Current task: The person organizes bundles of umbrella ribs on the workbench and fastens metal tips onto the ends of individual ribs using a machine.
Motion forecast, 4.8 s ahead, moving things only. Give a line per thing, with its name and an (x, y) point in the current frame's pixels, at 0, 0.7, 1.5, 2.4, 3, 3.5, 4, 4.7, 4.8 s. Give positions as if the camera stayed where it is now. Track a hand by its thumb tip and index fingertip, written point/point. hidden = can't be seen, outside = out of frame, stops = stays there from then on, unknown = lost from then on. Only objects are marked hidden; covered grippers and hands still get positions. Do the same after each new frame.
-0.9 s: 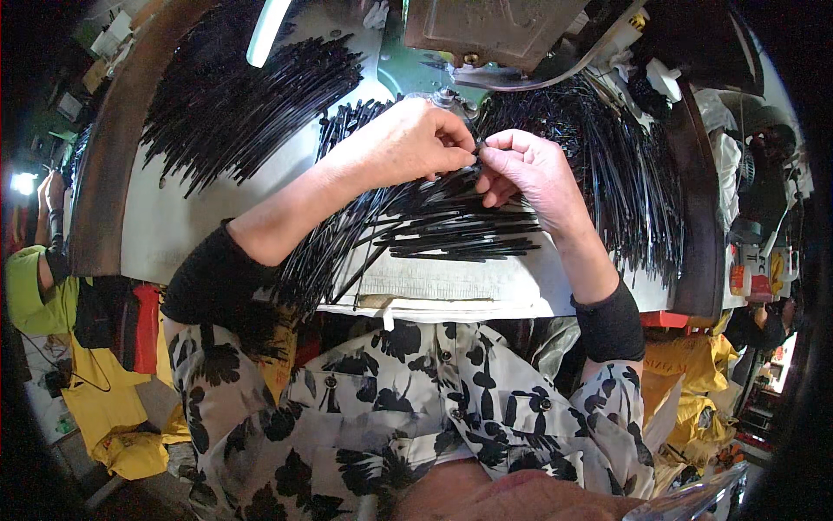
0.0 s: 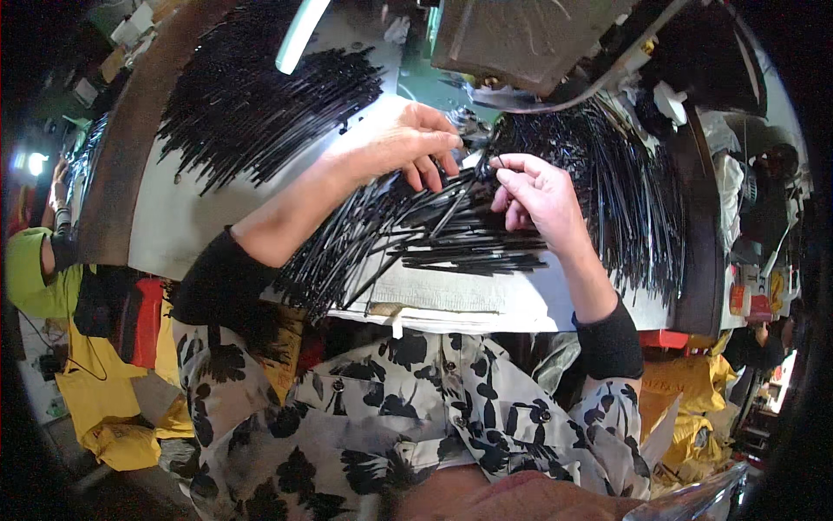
black jointed umbrella rib: (466, 185) (466, 147) (458, 133) (459, 134) (507, 157) (504, 187) (507, 194) (496, 214) (485, 207)
right hand: (502, 173)/(491, 168) (491, 164)/(478, 158) (496, 148)/(482, 141) (498, 150)/(482, 146) (534, 132)/(519, 126) (532, 127)/(513, 127) (527, 130)/(506, 129) (489, 155)/(469, 158) (476, 158)/(459, 159)

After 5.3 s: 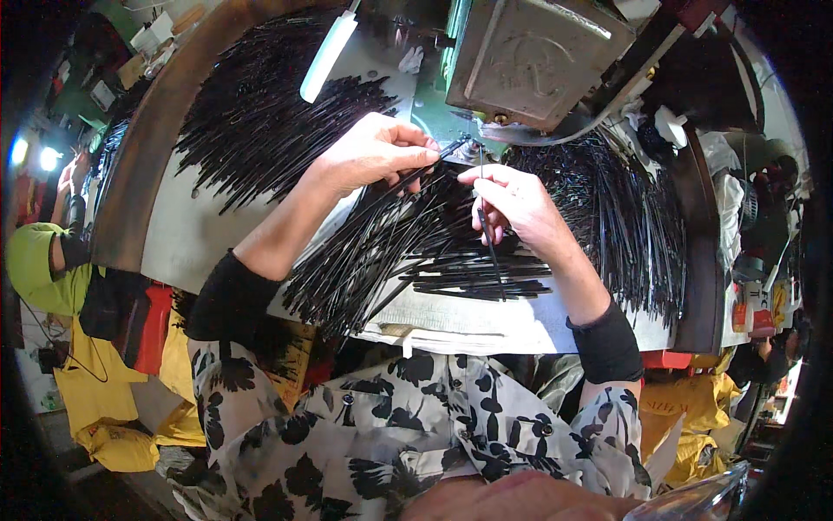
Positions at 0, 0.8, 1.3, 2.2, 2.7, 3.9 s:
black jointed umbrella rib: (487, 229) (490, 226) (490, 230) (506, 149) (501, 146) (472, 165)
straight black umbrella rib: (394, 188) (400, 188) (400, 186) (388, 170) (391, 155) (389, 175)
left hand: (438, 156)/(435, 156) (444, 156)/(440, 155) (452, 158)/(447, 170) (453, 152)/(432, 171) (452, 134)/(437, 150) (431, 174)/(405, 157)
right hand: (481, 183)/(462, 184) (484, 179)/(464, 179) (472, 193)/(450, 202) (524, 153)/(510, 156) (532, 149)/(520, 147) (496, 201)/(493, 184)

